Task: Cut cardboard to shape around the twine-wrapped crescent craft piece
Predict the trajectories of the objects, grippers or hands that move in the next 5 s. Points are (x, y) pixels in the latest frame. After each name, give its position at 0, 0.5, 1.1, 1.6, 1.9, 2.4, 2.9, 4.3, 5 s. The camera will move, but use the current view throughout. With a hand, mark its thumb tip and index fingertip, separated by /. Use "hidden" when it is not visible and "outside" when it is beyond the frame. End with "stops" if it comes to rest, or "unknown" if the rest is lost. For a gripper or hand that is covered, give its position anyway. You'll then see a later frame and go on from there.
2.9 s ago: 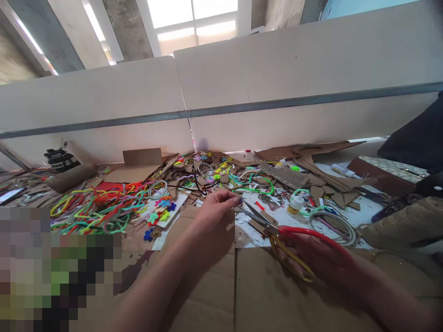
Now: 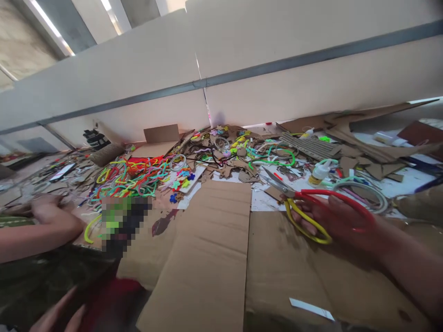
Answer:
scissors with red and yellow handles: (309, 203) (316, 206) (322, 202) (333, 331) outside outside outside outside outside
long rectangular cardboard sheet: (211, 244) (211, 244) (211, 244) (211, 244) (211, 244) (216, 238) (221, 233) stops
right hand: (318, 201)/(299, 203) (329, 204)/(307, 206) (336, 189)/(302, 199) unknown

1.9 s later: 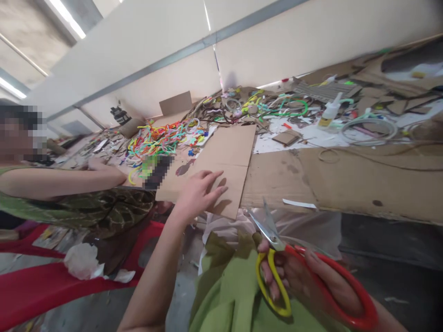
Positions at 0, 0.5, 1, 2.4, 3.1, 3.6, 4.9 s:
scissors with red and yellow handles: (294, 266) (286, 268) (278, 264) (279, 246) (277, 244) (276, 238) (275, 237)
right hand: (297, 249)/(266, 254) (287, 252)/(256, 260) (279, 241)/(251, 256) (278, 220)/(252, 239) (274, 214)/(247, 234) (271, 212)/(249, 229) (275, 210)/(247, 223)

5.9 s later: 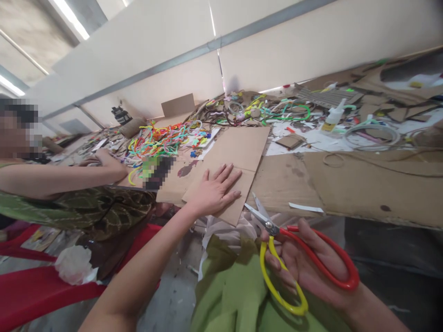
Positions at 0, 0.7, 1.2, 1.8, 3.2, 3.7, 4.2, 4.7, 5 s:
scissors with red and yellow handles: (287, 249) (282, 246) (280, 245) (280, 238) (275, 232) (277, 233) (280, 253) (273, 239) (282, 249)
long rectangular cardboard sheet: (230, 171) (229, 172) (228, 174) hidden (225, 172) (226, 174) (225, 182) stops
left hand: (241, 193)/(241, 173) (243, 203)/(242, 177) (242, 199)/(238, 174) unknown
right hand: (290, 220)/(265, 239) (286, 219)/(263, 239) (284, 217)/(260, 235) (283, 212)/(258, 229) (281, 206)/(257, 223) (283, 208)/(260, 224) (282, 226)/(255, 239) (278, 214)/(250, 227) (287, 221)/(261, 237)

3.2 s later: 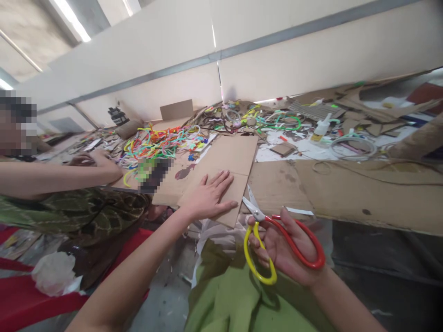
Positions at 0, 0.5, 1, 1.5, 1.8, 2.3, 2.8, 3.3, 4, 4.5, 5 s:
scissors with red and yellow handles: (271, 232) (273, 233) (276, 253) (269, 240) (277, 249) (273, 244) (279, 254) (274, 245) (274, 252) (268, 238) (273, 246)
long rectangular cardboard sheet: (223, 175) (224, 177) (223, 185) (220, 184) (221, 184) (222, 185) (224, 185) stops
right hand: (276, 208)/(254, 224) (278, 210)/(257, 225) (277, 227)/(252, 240) (273, 216)/(247, 228) (281, 222)/(257, 238) (276, 218)/(255, 233) (283, 227)/(257, 241) (277, 220)/(254, 234) (281, 228)/(254, 242) (274, 215)/(252, 230) (278, 223)/(254, 235)

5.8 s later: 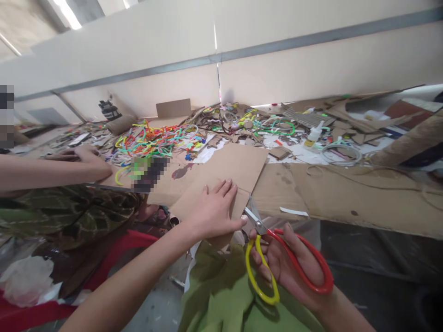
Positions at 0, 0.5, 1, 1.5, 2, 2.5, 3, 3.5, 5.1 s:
scissors with red and yellow handles: (274, 245) (271, 238) (275, 237) (278, 235) (275, 230) (270, 216) (271, 223) (271, 225) (267, 234)
long rectangular cardboard sheet: (222, 189) (223, 184) (218, 174) (220, 174) (220, 174) (221, 175) (221, 175) (221, 175) (221, 171)
left hand: (247, 222)/(238, 186) (239, 201)/(237, 183) (225, 185)/(228, 172) (222, 184)/(226, 172) (222, 184)/(227, 172) (223, 184)/(229, 171) (223, 184)/(228, 171) (223, 183)/(228, 171) (226, 177)/(229, 166)
right hand: (277, 225)/(252, 234) (269, 219)/(247, 225) unknown

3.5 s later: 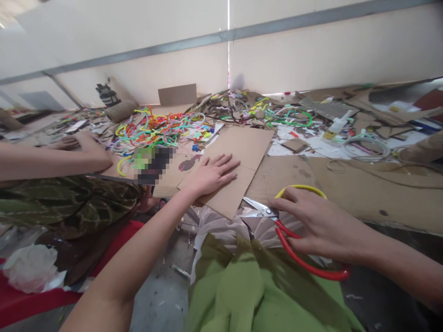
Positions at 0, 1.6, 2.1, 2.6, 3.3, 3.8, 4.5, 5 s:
scissors with red and yellow handles: (291, 222) (287, 231) (292, 237) (292, 237) (291, 237) (290, 234) stops

